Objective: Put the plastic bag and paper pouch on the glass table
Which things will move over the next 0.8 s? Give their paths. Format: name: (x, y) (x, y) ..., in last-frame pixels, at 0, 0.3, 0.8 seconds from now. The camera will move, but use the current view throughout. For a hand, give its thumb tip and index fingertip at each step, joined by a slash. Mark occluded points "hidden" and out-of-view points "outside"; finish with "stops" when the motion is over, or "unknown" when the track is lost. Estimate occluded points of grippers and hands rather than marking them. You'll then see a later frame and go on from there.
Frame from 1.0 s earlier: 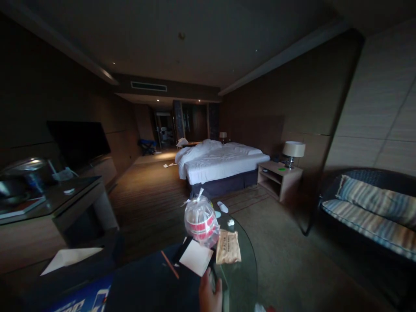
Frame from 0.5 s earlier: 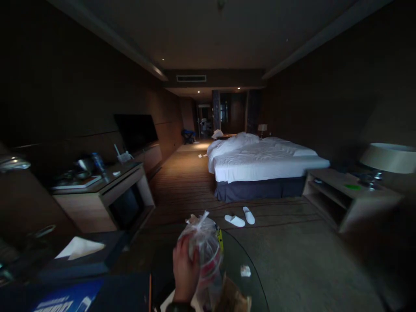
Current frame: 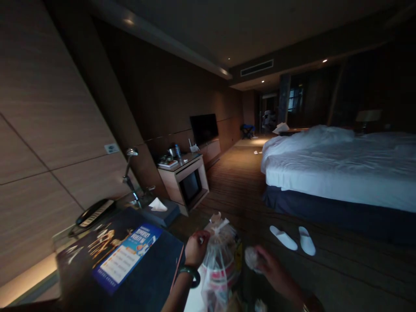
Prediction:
clear plastic bag with red-striped tub: (219, 264) (220, 254) (223, 250)
small crumpled clear plastic piece: (252, 258) (230, 229) (222, 220)
left hand: (207, 236)/(211, 239) (216, 231)/(218, 230) (207, 225)/(210, 229)
right hand: (258, 265)/(251, 252) (237, 232)/(225, 226) (227, 223)/(217, 220)

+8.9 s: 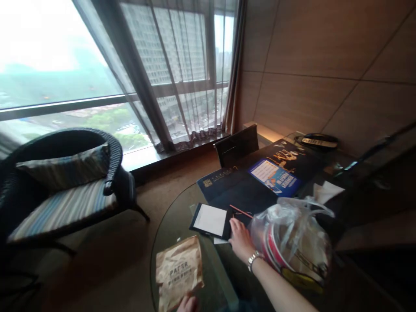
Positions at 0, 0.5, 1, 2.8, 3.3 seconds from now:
white paper sheet: (220, 240) (224, 245) (228, 250) (245, 282) (245, 280)

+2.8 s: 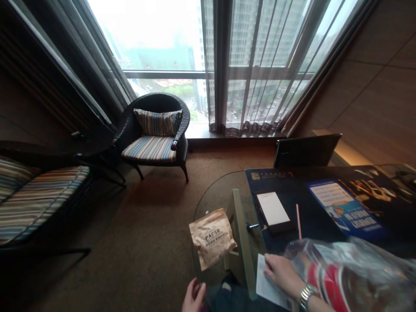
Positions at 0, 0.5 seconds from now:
left hand: (199, 283)/(197, 280) (200, 226)/(203, 221)
right hand: (268, 267)/(268, 268) (267, 284)/(258, 256)

